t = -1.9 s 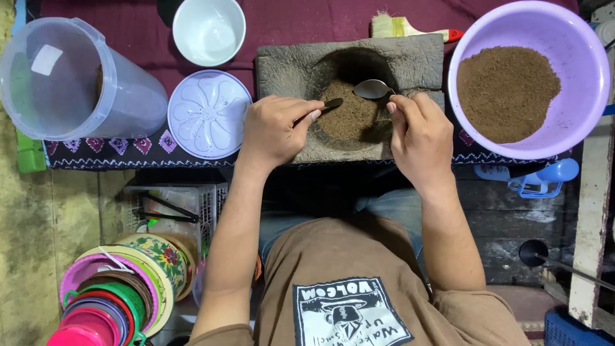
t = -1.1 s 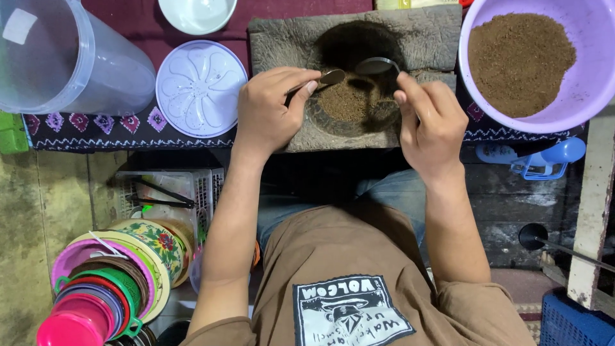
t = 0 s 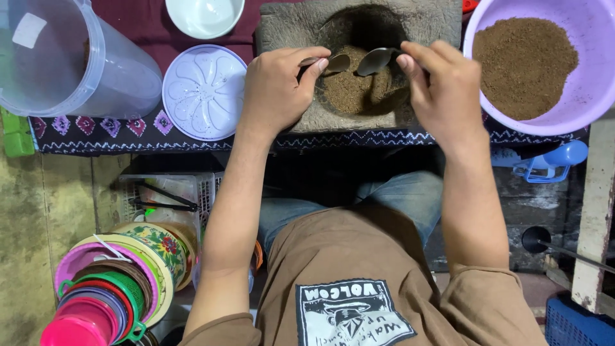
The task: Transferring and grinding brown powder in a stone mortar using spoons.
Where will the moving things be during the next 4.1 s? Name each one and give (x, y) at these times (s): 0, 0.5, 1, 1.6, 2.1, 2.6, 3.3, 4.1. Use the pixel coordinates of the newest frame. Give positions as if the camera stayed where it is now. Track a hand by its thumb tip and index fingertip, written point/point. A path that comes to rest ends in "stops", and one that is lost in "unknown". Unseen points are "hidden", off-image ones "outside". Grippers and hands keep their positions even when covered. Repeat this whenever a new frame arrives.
small dark metal spoon: (325, 63) (328, 55) (328, 55) (333, 54) (331, 54) (334, 69) stops
large silver spoon: (387, 57) (387, 35) (382, 30) (391, 36) (387, 31) (390, 39) (399, 80) (397, 84)
left hand: (324, 63)/(328, 55) (327, 53)/(332, 46) (327, 51)/(333, 47) (328, 53)/(332, 45) (326, 53)/(331, 47) (326, 75)/(334, 68) stops
right hand: (402, 56)/(402, 44) (400, 27)/(402, 24) (389, 7)/(394, 15) (398, 16)/(397, 21) (394, 16)/(397, 23) (405, 25)/(407, 35) (408, 83)/(413, 84) (406, 80)/(425, 106)

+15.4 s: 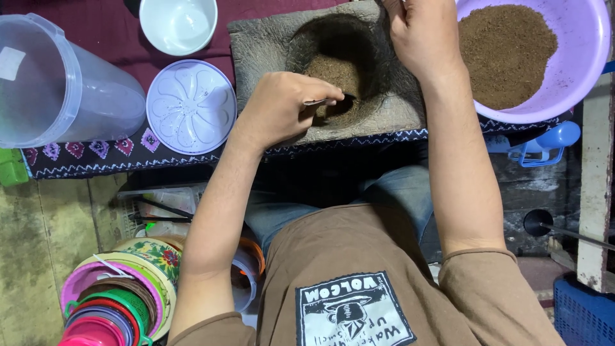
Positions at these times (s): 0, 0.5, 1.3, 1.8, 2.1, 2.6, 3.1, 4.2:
small dark metal spoon: (329, 100) (331, 97) (335, 92) (326, 98) (333, 89) (331, 85) (322, 91) (322, 92)
left hand: (313, 106)/(342, 98) (311, 107)/(341, 97) (322, 99)/(344, 91) (319, 99)/(338, 96) (318, 103)/(344, 87) (323, 94)/(341, 82) (325, 90)/(337, 85) (319, 94)/(326, 96)

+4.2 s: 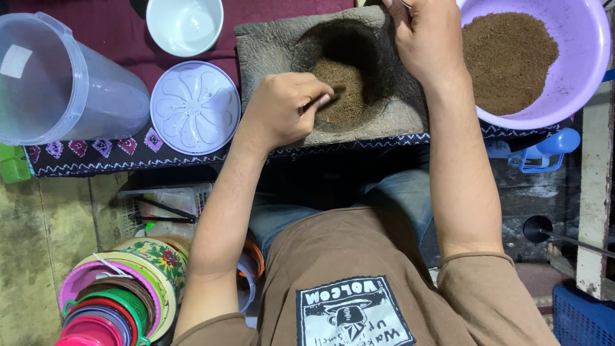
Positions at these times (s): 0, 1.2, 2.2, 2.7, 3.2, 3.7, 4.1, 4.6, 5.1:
small dark metal spoon: (327, 95) (333, 105) (332, 109) (326, 113) (326, 112) (326, 112) (317, 63) (310, 59) (309, 60)
large silver spoon: (405, 5) (403, 4) (403, 5) (403, 5) (401, 5) (402, 5) (414, 6) (488, 10) (353, 65)
left hand: (323, 97)/(331, 99) (319, 117)/(345, 106) (323, 114)/(345, 109) (317, 110)/(339, 114) (316, 109)/(338, 112) (315, 111)/(337, 111) (315, 71)/(323, 63) (308, 65)/(315, 58) (308, 68)/(314, 61)
right hand: outside/(410, 19) outside/(413, 20) outside/(413, 22) outside/(413, 24) outside/(415, 26) outside/(415, 26) (410, 1)/(405, 17) outside/(445, 5) (358, 64)/(367, 64)

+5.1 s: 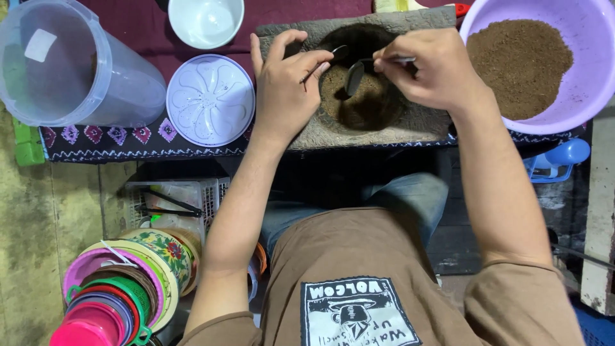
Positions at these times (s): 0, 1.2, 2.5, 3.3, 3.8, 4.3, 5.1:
large silver spoon: (370, 64) (354, 73) (356, 99) (366, 97) (374, 104) (375, 107) (368, 118)
right hand: (375, 64)/(384, 64) (385, 80)/(391, 90) (400, 111)/(374, 92) (413, 96)/(385, 83) (415, 104)/(399, 97) (411, 99)/(412, 108) (394, 102)/(381, 112)

